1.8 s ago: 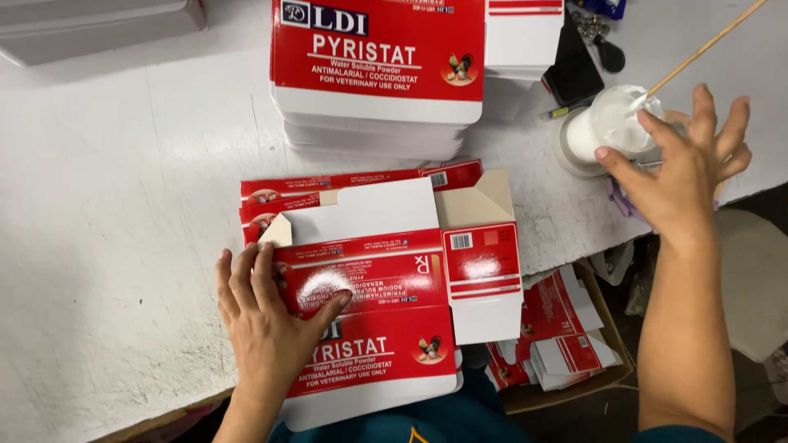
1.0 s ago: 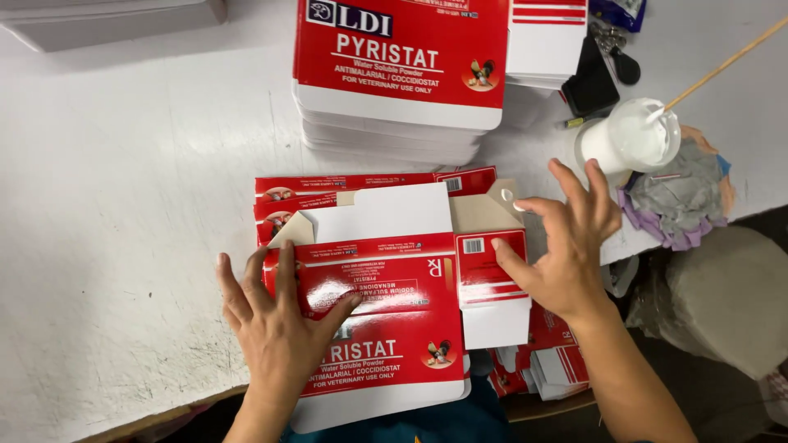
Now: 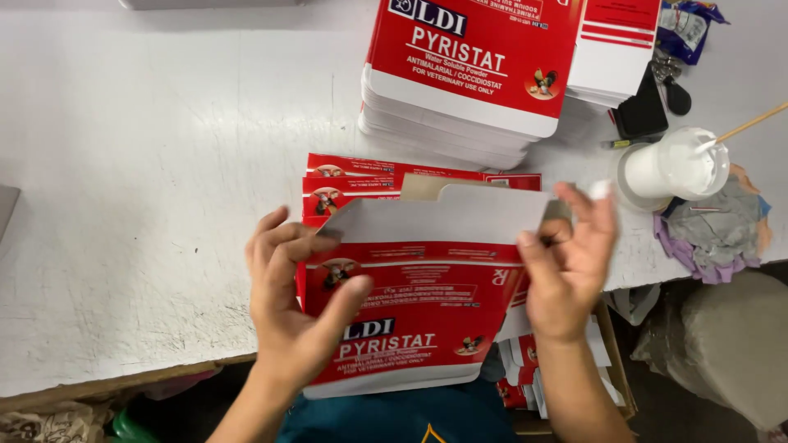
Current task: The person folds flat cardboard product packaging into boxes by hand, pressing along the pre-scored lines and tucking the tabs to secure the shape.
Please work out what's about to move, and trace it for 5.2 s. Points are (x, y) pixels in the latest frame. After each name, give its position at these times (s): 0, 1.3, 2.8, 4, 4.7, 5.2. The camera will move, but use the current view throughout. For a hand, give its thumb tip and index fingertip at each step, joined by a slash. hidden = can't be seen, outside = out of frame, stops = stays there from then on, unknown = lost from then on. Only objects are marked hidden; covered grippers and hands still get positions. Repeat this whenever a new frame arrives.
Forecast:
red and white Pyristat carton: (416, 295) (419, 306) (416, 297) hidden (349, 325) hidden
red and white Pyristat carton: (496, 31) (496, 31) (496, 31) (423, 278) (470, 316) (423, 292)
left hand: (364, 278)/(329, 244) (405, 291)/(340, 218) (414, 297)/(367, 210) (320, 245)/(341, 241) (368, 251)/(359, 209) (337, 255)/(321, 198)
right hand: (523, 239)/(588, 185) (468, 296)/(466, 271) (512, 232)/(558, 191) (544, 263)/(599, 197) (609, 275)/(589, 215) (546, 272)/(586, 204)

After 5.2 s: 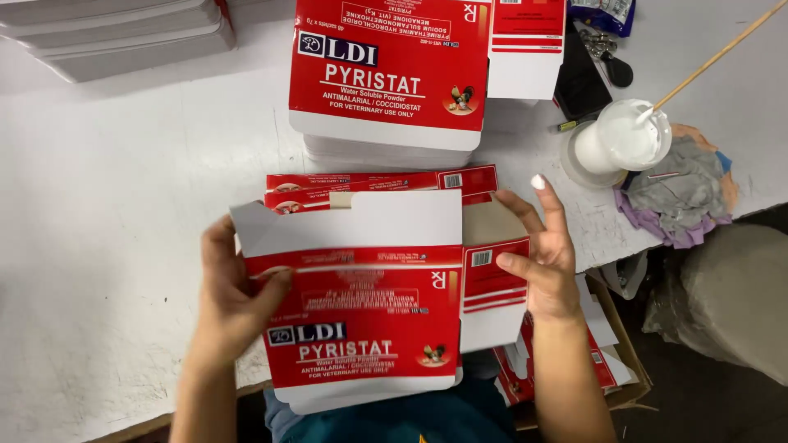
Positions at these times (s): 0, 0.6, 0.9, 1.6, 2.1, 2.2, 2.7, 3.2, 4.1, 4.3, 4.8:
red and white Pyristat carton: (388, 298) (411, 290) (412, 283) (410, 280) (412, 283) (412, 283) (398, 294) (390, 304) (397, 278) (398, 290) (413, 313)
left hand: (291, 278)/(269, 224) (375, 301)/(305, 235) (376, 302)/(296, 233) (372, 301)/(295, 237) (375, 299)/(301, 240) (376, 297)/(301, 239) (374, 294)/(297, 240) (307, 288)/(290, 246) (370, 273)/(310, 219) (377, 276)/(308, 219) (368, 277)/(307, 226)
right hand: (498, 260)/(528, 186) (542, 210)/(609, 154) (589, 169)/(620, 145) (591, 196)/(607, 168) (508, 232)/(522, 202) (502, 237)/(517, 200) (345, 258)/(323, 232) (512, 227)/(581, 162) (431, 213)/(402, 172) (435, 272)/(424, 251) (551, 230)/(562, 166)

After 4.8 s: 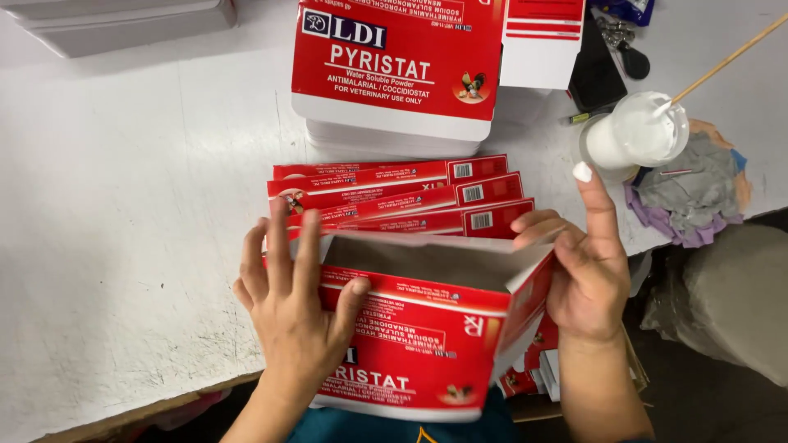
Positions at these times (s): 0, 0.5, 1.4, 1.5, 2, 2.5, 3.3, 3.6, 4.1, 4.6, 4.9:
red and white Pyristat carton: (416, 320) (402, 289) (396, 332) (383, 395) hidden hidden hidden hidden hidden hidden hidden
red and white Pyristat carton: (426, 34) (426, 34) (443, 142) (389, 248) (379, 327) (398, 329) (403, 299) (409, 306) (374, 311) (424, 343) (380, 321)
left hand: (369, 280)/(306, 226) (375, 272)/(333, 214) (357, 289)/(354, 259) (332, 295)/(331, 267) (238, 309)/(267, 275) (289, 279)/(292, 264) (365, 301)/(296, 249) (364, 296)/(292, 249) (342, 297)/(275, 270) (334, 284)/(337, 262) (265, 281)/(270, 276)
right hand: (565, 237)/(577, 169) (488, 205)/(536, 155) (605, 159)/(678, 71) (547, 241)/(654, 147) (529, 267)/(572, 191) (562, 247)/(538, 219) (487, 247)/(499, 194) (347, 276)/(313, 232) (473, 246)/(519, 193) (538, 243)/(582, 177) (431, 221)/(427, 168)

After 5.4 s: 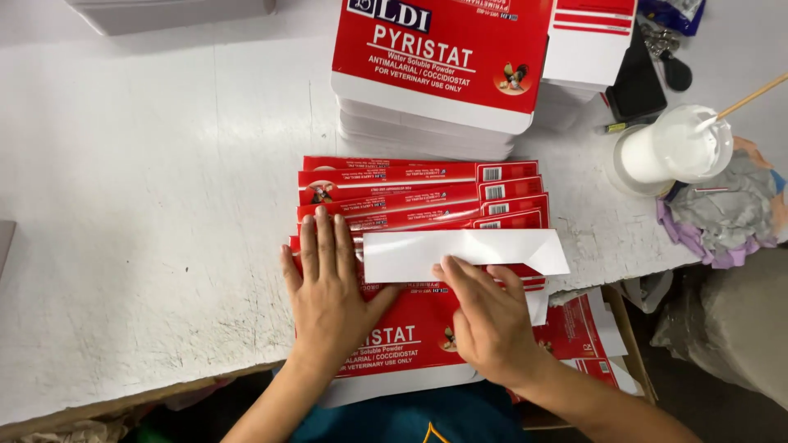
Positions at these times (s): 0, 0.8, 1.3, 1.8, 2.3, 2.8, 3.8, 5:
red and white Pyristat carton: (419, 302) (424, 299) (423, 287) (414, 286) (466, 360) hidden hidden hidden
red and white Pyristat carton: (470, 27) (470, 27) (470, 27) (427, 162) (388, 284) (456, 322) (432, 285) (431, 281)
left hand: (400, 285)/(332, 218) (380, 256)/(333, 215) (427, 283)/(422, 239) (425, 278)/(415, 231) (331, 264)/(333, 220) (346, 252)/(355, 269) (391, 295)/(323, 223) (392, 289)/(323, 225)
right hand: (467, 295)/(462, 260) (539, 229)/(582, 184) (574, 141)/(654, 72) unknown

